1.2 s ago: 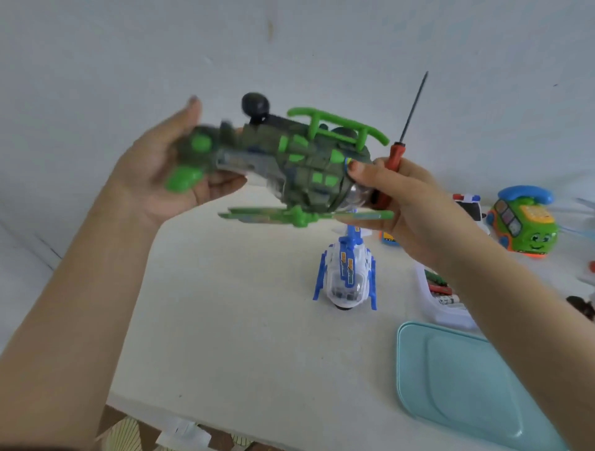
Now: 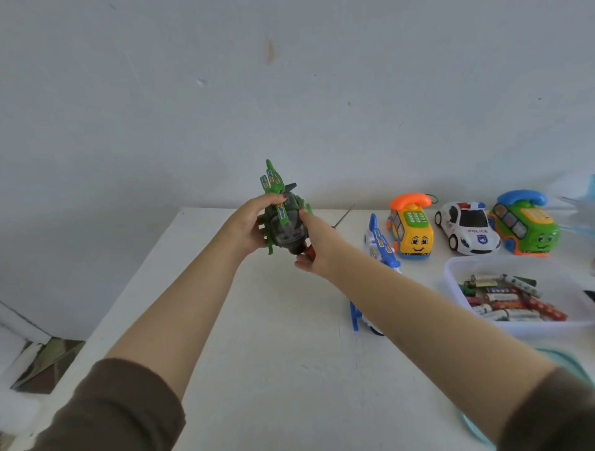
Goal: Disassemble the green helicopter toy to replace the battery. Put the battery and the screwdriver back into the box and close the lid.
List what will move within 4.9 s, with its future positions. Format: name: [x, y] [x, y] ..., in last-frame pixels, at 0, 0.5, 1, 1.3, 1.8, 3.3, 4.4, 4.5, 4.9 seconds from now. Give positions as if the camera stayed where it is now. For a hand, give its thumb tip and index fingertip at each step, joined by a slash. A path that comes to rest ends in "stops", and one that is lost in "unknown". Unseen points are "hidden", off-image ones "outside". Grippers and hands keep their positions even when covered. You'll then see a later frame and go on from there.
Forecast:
green toy helicopter: [284, 217] [289, 238] [296, 235] [304, 227] stops
red-handled screwdriver: [328, 232] [334, 255] [335, 227] [343, 223] [382, 163] [496, 303] hidden hidden hidden
teal plastic lid: [556, 372] [556, 372] [556, 372] [556, 372] [556, 372] [556, 372] [566, 254] [545, 269] [533, 286]
left hand: [286, 201]/[286, 203] [296, 226]/[295, 227] [292, 233]/[280, 221] [300, 226]/[297, 214] [287, 206]/[279, 185] [459, 341]/[468, 342] [510, 283]/[514, 269] [488, 304]/[497, 291] [474, 308]/[494, 296]
right hand: [295, 209]/[297, 231] [306, 238]/[318, 262] [299, 239]/[321, 236] [306, 232]/[329, 234] [368, 167]/[353, 182] [518, 312]/[508, 307] outside outside/[587, 261] outside/[579, 292]

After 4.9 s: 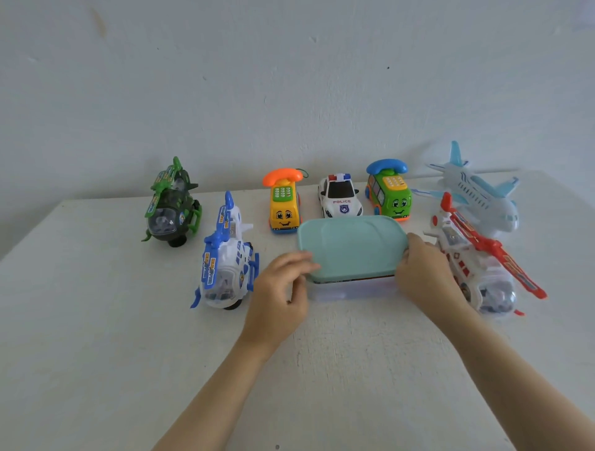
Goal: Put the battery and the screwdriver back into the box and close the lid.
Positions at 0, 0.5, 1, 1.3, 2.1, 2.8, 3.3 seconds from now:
teal plastic lid: [353, 247] [349, 254] [346, 277] stops
clear plastic battery box: [353, 285] [350, 293] [348, 317] [349, 318] stops
left hand: [297, 273]/[315, 261] [295, 256]/[290, 254] [286, 274]/[287, 278] [286, 262]/[285, 283] [286, 268]/[287, 282] [285, 238]/[280, 254] [280, 239]/[284, 255]
right hand: [413, 257]/[405, 249] [411, 262]/[402, 253] [407, 278]/[407, 256] [406, 279]/[405, 256] [403, 274]/[411, 312] [391, 229]/[389, 258] [390, 234]/[390, 262]

